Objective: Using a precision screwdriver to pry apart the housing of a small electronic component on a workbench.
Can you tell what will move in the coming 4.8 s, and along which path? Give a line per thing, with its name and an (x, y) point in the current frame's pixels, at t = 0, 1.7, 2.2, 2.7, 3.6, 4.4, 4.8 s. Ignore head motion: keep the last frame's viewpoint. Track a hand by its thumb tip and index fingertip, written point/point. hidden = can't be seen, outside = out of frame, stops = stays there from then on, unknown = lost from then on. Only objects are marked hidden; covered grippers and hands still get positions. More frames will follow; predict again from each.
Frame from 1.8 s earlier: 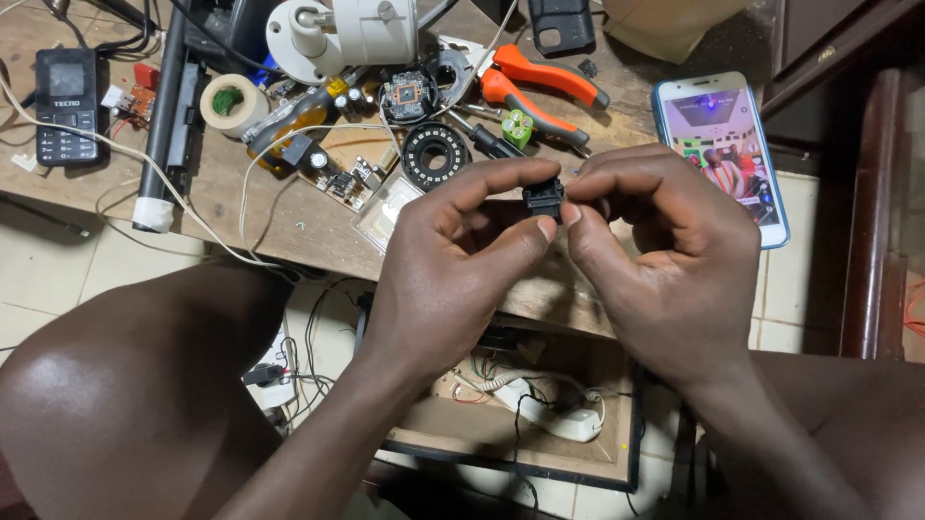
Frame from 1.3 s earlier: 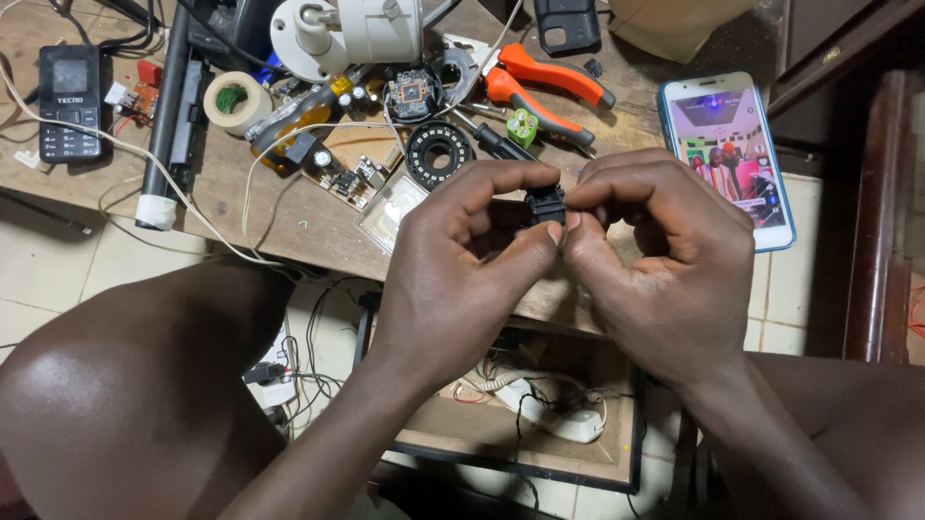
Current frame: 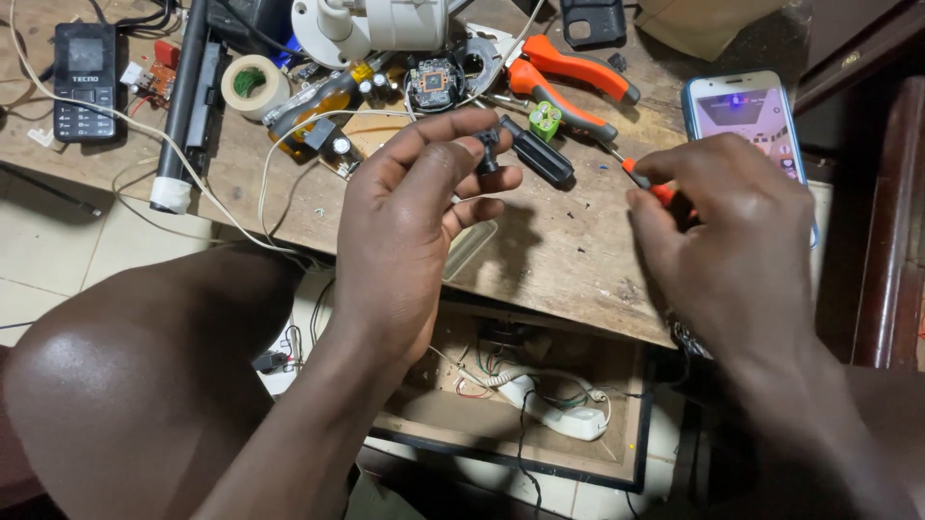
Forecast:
small black camera lens module: (488, 149) (509, 167) (529, 179) (514, 169) (522, 171) (432, 122) (452, 134)
orange and grey precision screwdriver: (649, 183) hidden (789, 133) (680, 163) stops
left hand: (467, 147)/(500, 126) (489, 164)/(522, 135) (516, 177)/(534, 156) (501, 172)/(516, 143) (516, 176)/(531, 153) (417, 126)/(421, 104) (434, 134)/(443, 110)

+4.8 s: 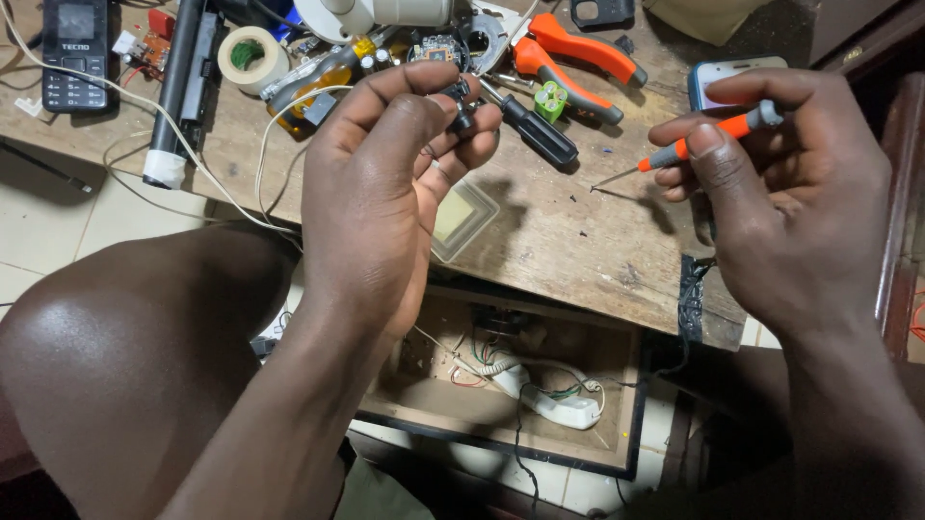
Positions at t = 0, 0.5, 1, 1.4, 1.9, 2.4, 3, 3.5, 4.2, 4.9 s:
small black camera lens module: (461, 107) (520, 144) (549, 174) (553, 175) (556, 178) (555, 180) (553, 174) (551, 174) (553, 181) (554, 184)
orange and grey precision screwdriver: (685, 147) (729, 128) (722, 132) (707, 147) stops
left hand: (443, 105)/(453, 81) (510, 147)/(515, 126) (545, 159)/(552, 156) (541, 160)/(551, 158) (544, 155)/(559, 167) (542, 155)/(561, 165) (547, 161)/(563, 151) (537, 161)/(563, 139) (543, 168)/(570, 154) (550, 173)/(578, 156)
right hand: (698, 122)/(718, 99) (784, 103)/(806, 62) (786, 140)/(804, 58) (765, 161)/(782, 70) (767, 165)/(776, 85) (766, 167)/(774, 91) (764, 162)/(773, 85) (771, 143)/(779, 86) (762, 129)/(768, 88) (762, 125)/(764, 92)

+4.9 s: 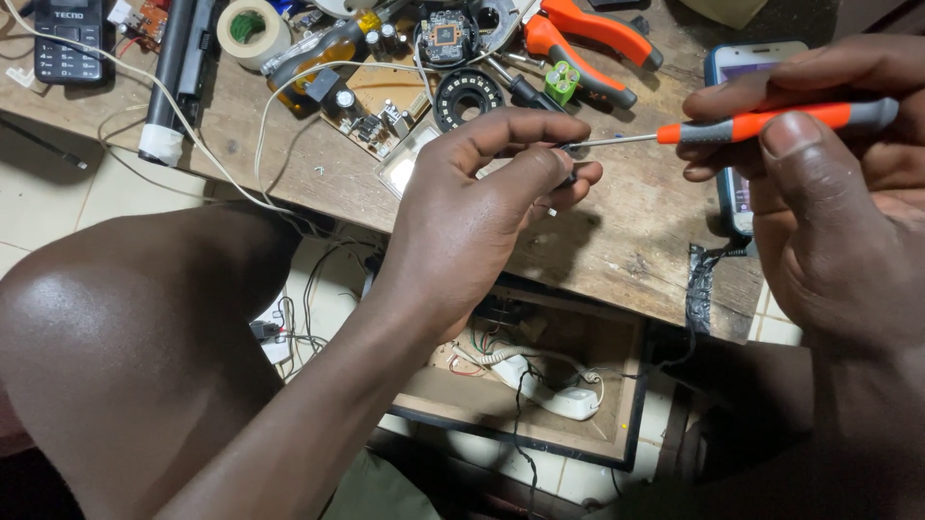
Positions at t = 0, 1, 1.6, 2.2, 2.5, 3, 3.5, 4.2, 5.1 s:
small black camera lens module: (565, 165) (558, 153) (553, 156) (551, 176) (547, 171) (547, 151) (537, 141) (502, 107) (526, 127)
orange and grey precision screwdriver: (726, 130) (727, 143) (703, 162) (680, 193) (677, 191) (675, 183) (669, 181) (624, 180) (622, 180)
left hand: (562, 153)/(591, 136) (568, 165)/(590, 137) (567, 163)/(586, 141) (566, 191)/(587, 158) (569, 185)/(586, 155) (568, 169)/(571, 120) (562, 158)/(566, 107) (530, 133)/(509, 68) (522, 99)/(531, 66)
right hand: (787, 105)/(790, 70) (775, 123)/(773, 101) (731, 163)/(768, 132) (637, 192)/(705, 162) (642, 184)/(678, 188) (638, 167)/(696, 180) (655, 162)/(698, 181) (599, 170)/(625, 162) (635, 181)/(618, 197)

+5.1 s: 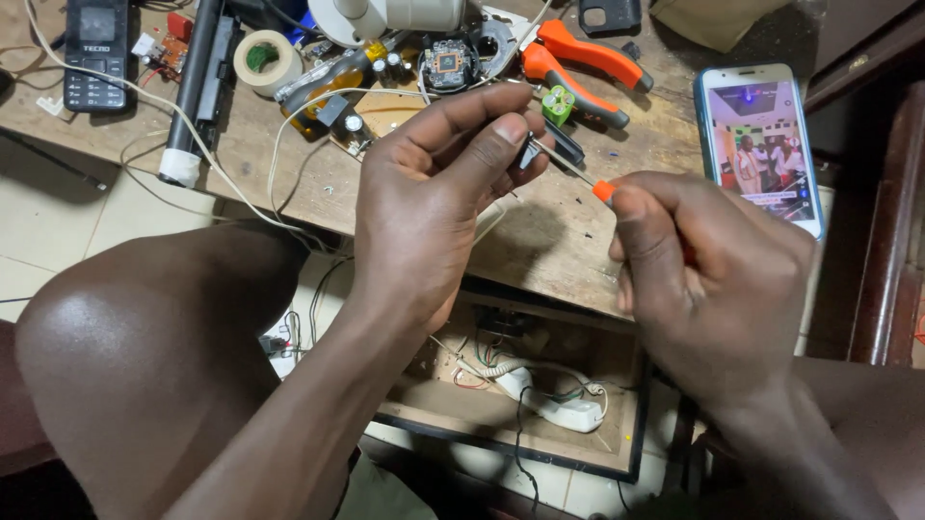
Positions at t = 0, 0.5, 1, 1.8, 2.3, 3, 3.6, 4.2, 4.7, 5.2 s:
small black camera lens module: (523, 150) (532, 155) (533, 160) (534, 159) (542, 164) (535, 163) (538, 162) (537, 163) (542, 164) (532, 155)
orange and grey precision screwdriver: (613, 198) (623, 203) (619, 211) (615, 213) (611, 213) (581, 187) (606, 212) (610, 207) (615, 212) (637, 202)
left hand: (519, 126)/(527, 94) (530, 131)/(535, 94) (534, 139)/(535, 104) (533, 134)/(541, 101) (540, 139)/(551, 102) (539, 136)/(549, 104) (539, 136)/(555, 107) (535, 134)/(556, 106) (542, 137)/(563, 104) (529, 126)/(553, 102)
right hand: (625, 200)/(611, 214) (600, 195)/(616, 191) (587, 219)/(622, 183) (576, 222)/(606, 199) (620, 188)/(621, 270) (582, 211)/(576, 191) (592, 207)/(575, 194) (592, 202)/(594, 188) (595, 202)/(598, 194) (612, 190)/(620, 179)

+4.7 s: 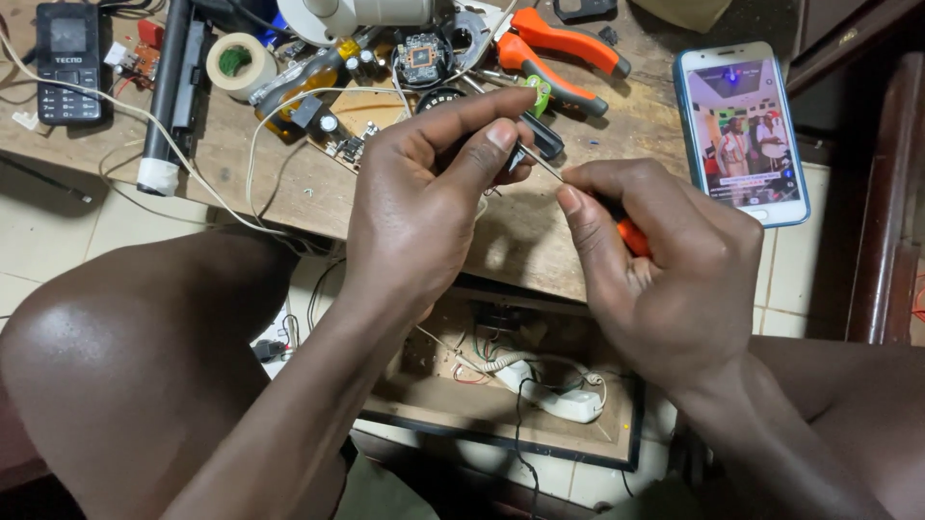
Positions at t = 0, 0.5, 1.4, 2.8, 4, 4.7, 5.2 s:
small black camera lens module: (513, 156) (502, 147) (482, 143) (559, 160) (572, 150) (564, 151) (547, 150)
orange and grey precision screwdriver: (588, 201) (609, 190) (613, 186) (635, 154) (657, 144) (712, 125) (666, 153)
left hand: (510, 128)/(531, 93) (496, 118)/(521, 91) (481, 98)/(496, 100) (560, 177)/(570, 130) (564, 173)/(564, 112) (558, 168)/(561, 119) (561, 173)/(550, 132)
right hand: (567, 192)/(571, 184) (583, 179)/(592, 167) (583, 185)/(583, 159) (577, 188)/(593, 178) (580, 182)/(610, 166) (668, 135)/(639, 133) (625, 156)/(605, 156)

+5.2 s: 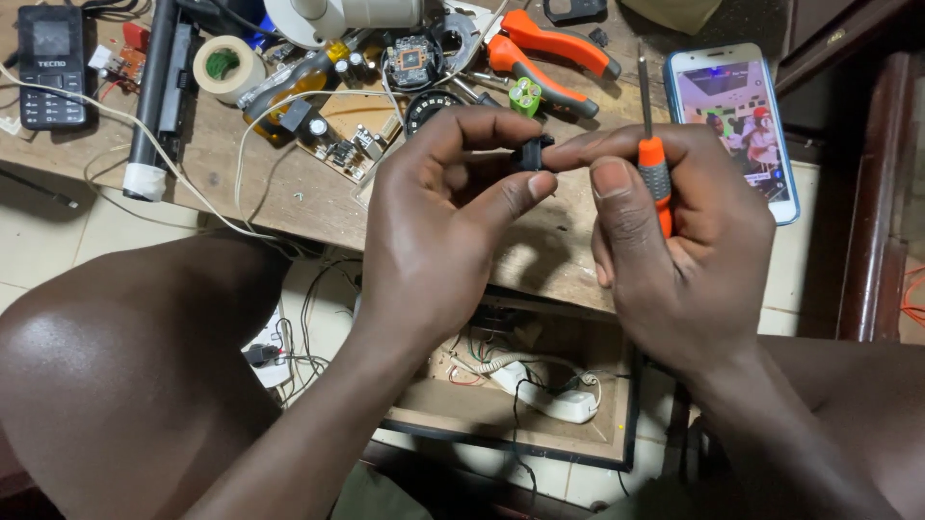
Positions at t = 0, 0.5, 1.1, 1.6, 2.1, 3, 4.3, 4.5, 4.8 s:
small black camera lens module: (533, 153) (553, 156) (547, 144) (502, 113) (505, 112) (501, 115) (501, 131) (497, 127) (510, 135)
orange and grey precision screwdriver: (652, 156) (692, 133) (689, 102) (625, 149) (616, 156) (604, 163) (596, 198) (576, 188) (597, 201)
left hand: (549, 176)/(536, 135) (556, 185)/(548, 137) (538, 169)/(539, 111) (492, 131)/(499, 65) (495, 129)/(500, 60) (493, 122)/(499, 66) (505, 124)/(526, 99) (498, 120)/(520, 98) (511, 122)/(536, 103)
right hand: (611, 159)/(592, 159) (645, 137)/(629, 161) (687, 109)/(647, 84) (616, 154)/(632, 139) (605, 158)/(620, 152) (601, 165)/(603, 165) (562, 191)/(582, 177) (577, 182)/(557, 146) (574, 198)/(561, 173)

